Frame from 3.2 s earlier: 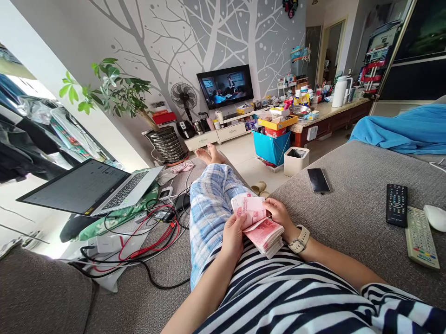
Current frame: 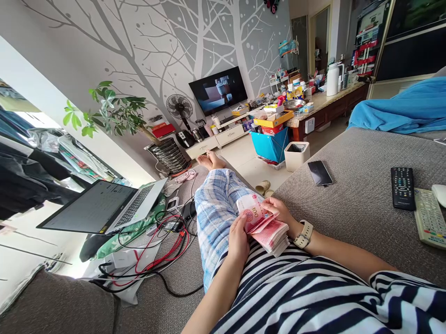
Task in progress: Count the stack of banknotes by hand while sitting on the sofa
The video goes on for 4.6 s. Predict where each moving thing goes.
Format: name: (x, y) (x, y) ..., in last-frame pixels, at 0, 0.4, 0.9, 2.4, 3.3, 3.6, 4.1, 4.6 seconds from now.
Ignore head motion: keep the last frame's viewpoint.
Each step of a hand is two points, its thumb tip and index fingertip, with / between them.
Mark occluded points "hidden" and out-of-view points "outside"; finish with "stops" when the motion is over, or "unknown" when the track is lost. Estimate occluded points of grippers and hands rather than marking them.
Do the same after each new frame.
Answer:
stack of pink banknotes: (262, 225) (263, 225) (264, 225) (264, 225) (255, 226) (253, 210) (258, 207) (256, 206)
left hand: (248, 214)/(251, 213) (249, 215)/(254, 213) (248, 214)/(253, 213) (243, 214)/(250, 213) (234, 213)/(244, 211) (237, 212)/(247, 205) (255, 215)/(257, 205) (257, 215)/(258, 209)
right hand: (261, 204)/(264, 208) (261, 203)/(266, 206) (262, 205)/(265, 210) (261, 208)/(265, 207) (259, 217)/(254, 214) (259, 209)/(251, 203) (261, 203)/(256, 193) (261, 202)/(254, 197)

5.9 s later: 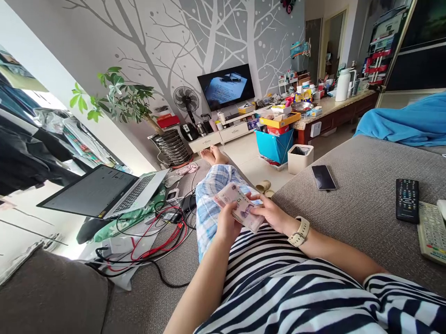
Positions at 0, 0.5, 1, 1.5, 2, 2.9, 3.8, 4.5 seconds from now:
stack of pink banknotes: (240, 207) (233, 216) (237, 219) (237, 219) (236, 217) (237, 218) (236, 217) (248, 218)
left hand: (238, 203)/(244, 193) (230, 208)/(235, 196) (234, 209)/(241, 201) (234, 209)/(241, 205) (232, 208)/(239, 202) (235, 209)/(241, 203) (236, 208)/(241, 202) (255, 221)/(252, 197)
right hand: (250, 210)/(250, 201) (246, 231)/(244, 215) (251, 239)/(247, 227) (250, 240)/(247, 227) (248, 238)/(246, 226) (248, 239)/(245, 229) (248, 237)/(245, 226) (251, 212)/(246, 208)

